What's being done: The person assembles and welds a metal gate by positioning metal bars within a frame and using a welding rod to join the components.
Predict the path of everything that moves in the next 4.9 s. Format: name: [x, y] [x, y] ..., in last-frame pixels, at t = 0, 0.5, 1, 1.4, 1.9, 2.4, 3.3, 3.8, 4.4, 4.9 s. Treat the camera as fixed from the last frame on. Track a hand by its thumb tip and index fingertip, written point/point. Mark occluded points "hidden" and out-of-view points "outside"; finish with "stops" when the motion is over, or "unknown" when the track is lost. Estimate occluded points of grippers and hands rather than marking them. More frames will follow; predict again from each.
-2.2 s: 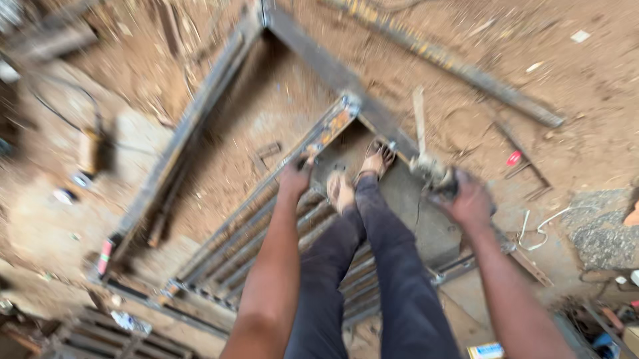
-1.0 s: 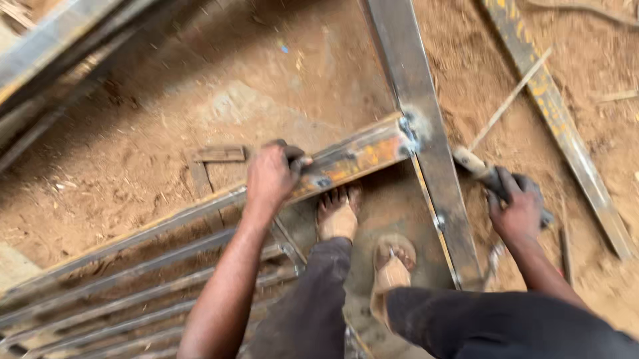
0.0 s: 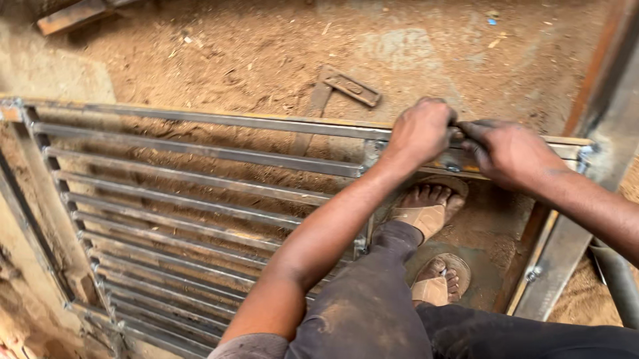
left hand: [452, 129]/[448, 126] [447, 128]/[443, 124] [438, 130]/[445, 123] [440, 127]/[441, 124] [454, 136]/[443, 127] [459, 138]/[446, 129] [429, 158]/[448, 122] [430, 160]/[451, 121] [433, 169]/[452, 122] [426, 168]/[446, 122]
right hand: [470, 148]/[460, 119] [480, 137]/[474, 121] [489, 132]/[491, 121] [471, 137]/[478, 128] [500, 145]/[484, 128] [501, 150]/[491, 131] [484, 168]/[497, 125] [493, 162]/[494, 126] [562, 172]/[597, 146] [555, 171]/[592, 146]

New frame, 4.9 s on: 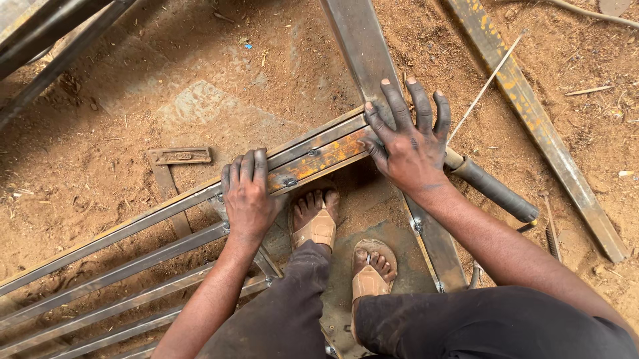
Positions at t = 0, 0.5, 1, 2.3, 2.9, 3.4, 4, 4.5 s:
welding electrode holder with rod: [487, 185] [487, 185] [486, 184] [476, 253] [475, 252] stops
left hand: [280, 191]/[258, 150] [287, 193]/[258, 150] [273, 165]/[260, 149] [279, 170]/[269, 150] [273, 155]/[268, 151] [275, 159]/[273, 157] stops
right hand: [361, 142]/[370, 109] [466, 149]/[502, 117] [481, 208]/[498, 185] [438, 284]/[471, 242] [433, 284]/[467, 241] [434, 285]/[465, 240] [434, 284]/[464, 238] [435, 283]/[462, 235]

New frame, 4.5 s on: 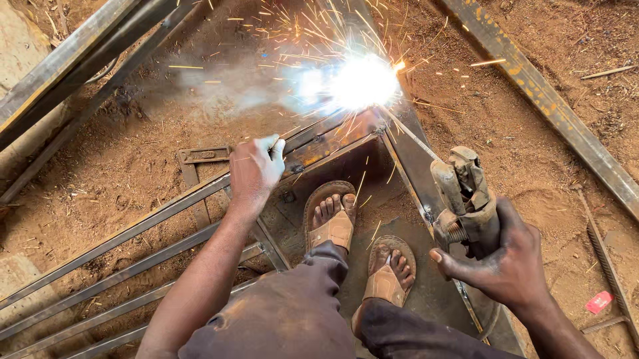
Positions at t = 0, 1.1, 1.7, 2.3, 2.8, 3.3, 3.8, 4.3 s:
welding electrode holder with rod: [474, 209] [472, 210] [470, 209] [468, 203] [466, 202] [464, 199] [498, 196] [531, 218]
left hand: [282, 140]/[277, 141] [281, 141]/[279, 140] [281, 138]/[278, 144] [276, 131]/[272, 157] [279, 132]/[273, 152] [277, 131]/[273, 160] [284, 138]/[279, 140] [302, 173]/[280, 137]
right hand: [439, 254]/[467, 205] [436, 255]/[469, 209] [435, 255]/[465, 211] [433, 250]/[466, 206] [432, 247]/[461, 198] [428, 244]/[461, 203] [451, 238]/[490, 189] [509, 241]/[546, 202]

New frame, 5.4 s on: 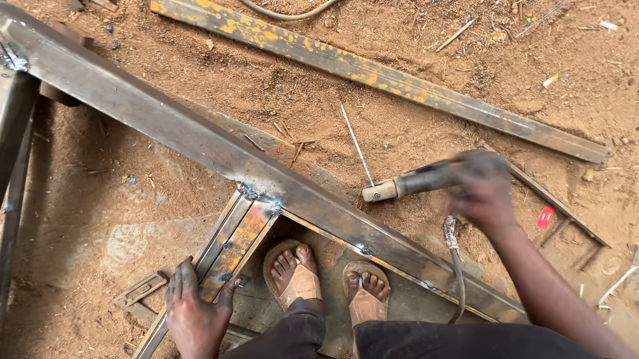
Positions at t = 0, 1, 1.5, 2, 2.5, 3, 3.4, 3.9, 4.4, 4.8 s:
rusty rebar bending lever with prongs: [555, 202] [555, 202] [474, 129] [362, 297] [261, 319] [281, 309] [316, 270] [296, 265] [343, 251] [320, 245]
left hand: [231, 280]/[182, 261] [224, 284]/[182, 261] [236, 303]/[174, 280] outside outside outside outside outside outside outside

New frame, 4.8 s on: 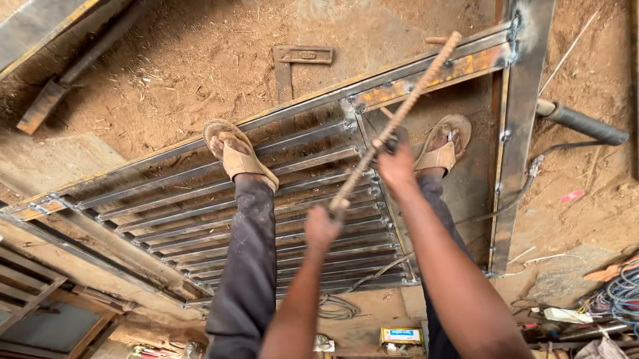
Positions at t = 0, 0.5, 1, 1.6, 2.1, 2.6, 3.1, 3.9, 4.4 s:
rusty rebar bending lever with prongs: [391, 127] [368, 110] [370, 115] [370, 95] [369, 90] [366, 94] [366, 89] [379, 126] [419, 78]
left hand: [348, 211]/[331, 222] [313, 193]/[303, 191] [329, 195]/[318, 193] [318, 178]/[313, 182] [317, 174]/[315, 180] [317, 171]/[314, 179] [336, 182]/[325, 179] [312, 101]/[312, 97] [330, 90]/[309, 73]
right hand: [374, 147]/[386, 134] [356, 129]/[372, 113] [371, 127]/[380, 128] [374, 129]/[375, 123] [362, 139]/[371, 116] [361, 138]/[370, 120] [361, 135]/[369, 127] [383, 141]/[384, 139] [428, 151]/[433, 139]

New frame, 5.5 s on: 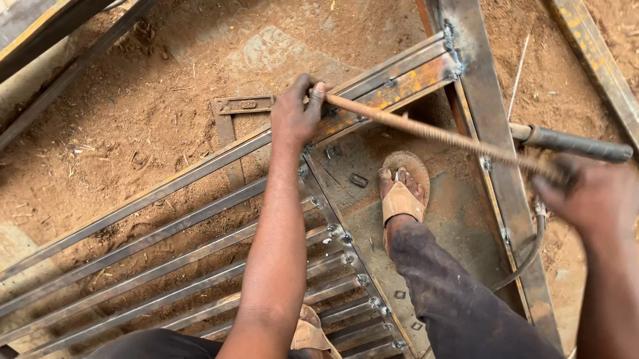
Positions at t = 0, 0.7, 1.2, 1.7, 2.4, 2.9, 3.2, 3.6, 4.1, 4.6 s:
rusty rebar bending lever with prongs: [439, 136] [448, 94] [446, 89] [448, 107] [430, 117] [429, 112] [429, 108] [430, 122] [488, 167] outside
left hand: [325, 84]/[319, 89] [325, 99]/[317, 84] [317, 92]/[316, 76] [319, 92]/[319, 87] [312, 86]/[305, 92] [310, 91]/[308, 100] [309, 87]/[306, 96] [308, 93]/[308, 96] [277, 172]/[236, 134] [273, 198]/[228, 138]
right hand: [533, 179]/[551, 167] [581, 87]/[587, 100] [581, 79]/[593, 94] [571, 112]/[574, 126] [544, 121]/[553, 138] [548, 117]/[555, 135] [552, 112]/[557, 129] [543, 130]/[554, 148] [557, 238]/[559, 255] [541, 167]/[537, 180]

